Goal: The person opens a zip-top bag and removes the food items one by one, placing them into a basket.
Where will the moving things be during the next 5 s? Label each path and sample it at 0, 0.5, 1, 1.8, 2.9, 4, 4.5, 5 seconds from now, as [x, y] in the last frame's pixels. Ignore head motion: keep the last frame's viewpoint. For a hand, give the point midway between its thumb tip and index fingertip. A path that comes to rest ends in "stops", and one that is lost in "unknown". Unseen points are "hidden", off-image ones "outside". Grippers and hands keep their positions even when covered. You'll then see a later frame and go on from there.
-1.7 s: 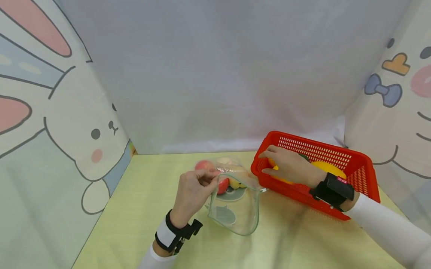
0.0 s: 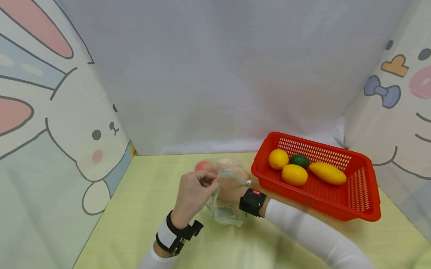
red apple: [221, 193] [221, 197] [230, 201] [272, 178] [268, 168] [273, 174] stops

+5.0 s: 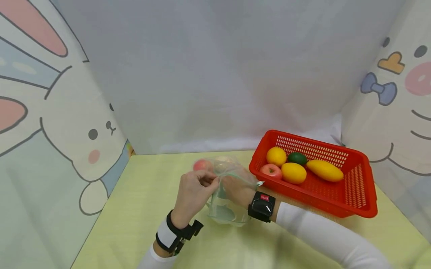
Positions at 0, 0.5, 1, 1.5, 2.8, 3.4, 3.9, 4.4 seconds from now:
round pale yellow pear: hidden hidden hidden [237, 196] [320, 173] [319, 179] [325, 189] [325, 189]
right hand: [233, 186] [236, 178] [232, 183] [237, 200] [312, 175] [311, 179] [304, 170] [265, 180]

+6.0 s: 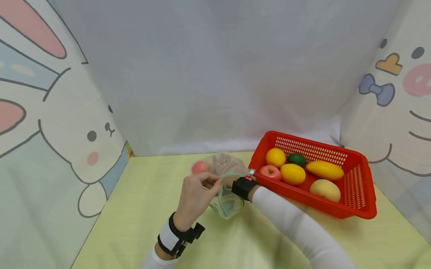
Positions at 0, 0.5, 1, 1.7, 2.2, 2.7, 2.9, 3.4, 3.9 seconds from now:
wrinkled white gourd: hidden hidden hidden [241, 193] [286, 170] [314, 164] [315, 167] [313, 169] [319, 170]

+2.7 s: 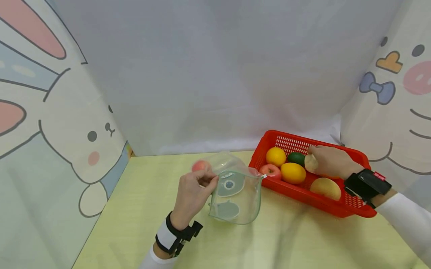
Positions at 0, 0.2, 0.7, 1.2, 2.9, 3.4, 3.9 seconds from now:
clear zip-top bag with green trim: [232, 188] [232, 188] [232, 189] [232, 188] [218, 178] stops
red apple: [201, 168] [201, 168] [201, 168] [201, 168] hidden hidden [218, 179]
right hand: [309, 164] [311, 167] [309, 166] [272, 173] unknown

